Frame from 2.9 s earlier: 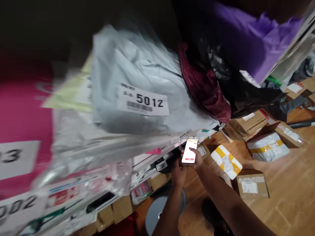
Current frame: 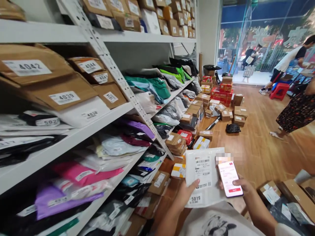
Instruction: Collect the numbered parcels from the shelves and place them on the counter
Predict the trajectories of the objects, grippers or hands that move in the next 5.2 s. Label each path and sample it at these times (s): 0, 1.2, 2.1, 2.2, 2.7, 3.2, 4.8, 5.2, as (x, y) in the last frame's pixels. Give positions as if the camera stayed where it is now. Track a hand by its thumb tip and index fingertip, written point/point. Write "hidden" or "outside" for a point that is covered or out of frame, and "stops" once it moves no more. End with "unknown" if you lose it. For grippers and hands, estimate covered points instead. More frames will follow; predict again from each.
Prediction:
smartphone: (229, 177) (288, 164) (293, 160) (293, 160) (294, 160) (294, 159) (293, 159) (288, 161)
white mailer bag labeled 5019: (204, 177) (257, 156) (258, 159) (259, 159) (261, 158) (258, 157) hidden (263, 155)
left hand: (199, 179)/(199, 174) (265, 158)/(250, 156) (264, 163)/(249, 158) (265, 163)/(251, 159) (268, 163)/(253, 160) (265, 162)/(251, 159) unknown
right hand: (232, 185)/(224, 176) (298, 165)/(278, 157) (314, 175)/(280, 151) (314, 175)/(281, 151) (314, 175)/(280, 152) (313, 174)/(281, 151) (313, 172)/(282, 150) (296, 159)/(281, 156)

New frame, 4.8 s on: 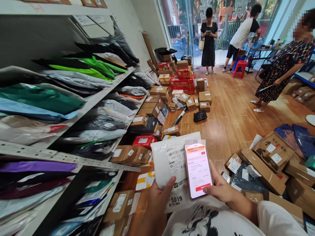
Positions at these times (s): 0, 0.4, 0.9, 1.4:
right hand: (202, 193)/(198, 157) (199, 172)/(199, 162) (201, 168)/(199, 160) (197, 170)/(197, 161)

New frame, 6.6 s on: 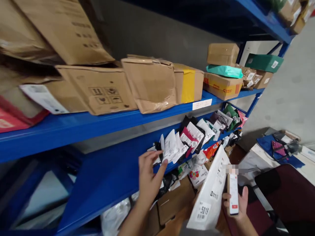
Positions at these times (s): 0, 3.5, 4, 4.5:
smartphone: (233, 192) (210, 164) (212, 169) (210, 175)
white mailer bag labeled 5019: (210, 191) (195, 175) (195, 176) (191, 180)
black mailer bag labeled 5004: hidden (173, 132) (164, 148) (155, 168)
left hand: (162, 161)/(159, 154) (165, 134)/(165, 136) unknown
right hand: (242, 186)/(228, 185) (210, 159)/(207, 165) (212, 163)/(209, 169) (210, 170)/(207, 173)

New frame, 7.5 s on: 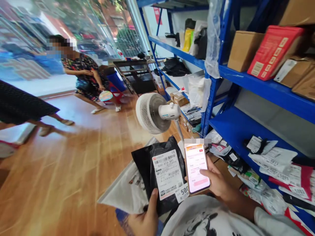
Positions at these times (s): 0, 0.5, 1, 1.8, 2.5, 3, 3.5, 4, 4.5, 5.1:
smartphone: (197, 168) (125, 173) (86, 180) (57, 149) (17, 142) outside outside outside outside outside
white mailer bag labeled 5019: (125, 189) (16, 213) outside outside outside outside outside outside outside outside
black mailer bag labeled 5004: (161, 177) (84, 185) (42, 207) (5, 189) outside outside outside outside outside outside
left hand: (155, 190)/(149, 194) (65, 206)/(65, 213) (5, 234)/(18, 232) outside unknown
right hand: (198, 173)/(195, 157) (121, 174)/(134, 161) (82, 180)/(94, 168) (42, 141)/(52, 146) (1, 138)/(16, 137) outside outside outside outside outside

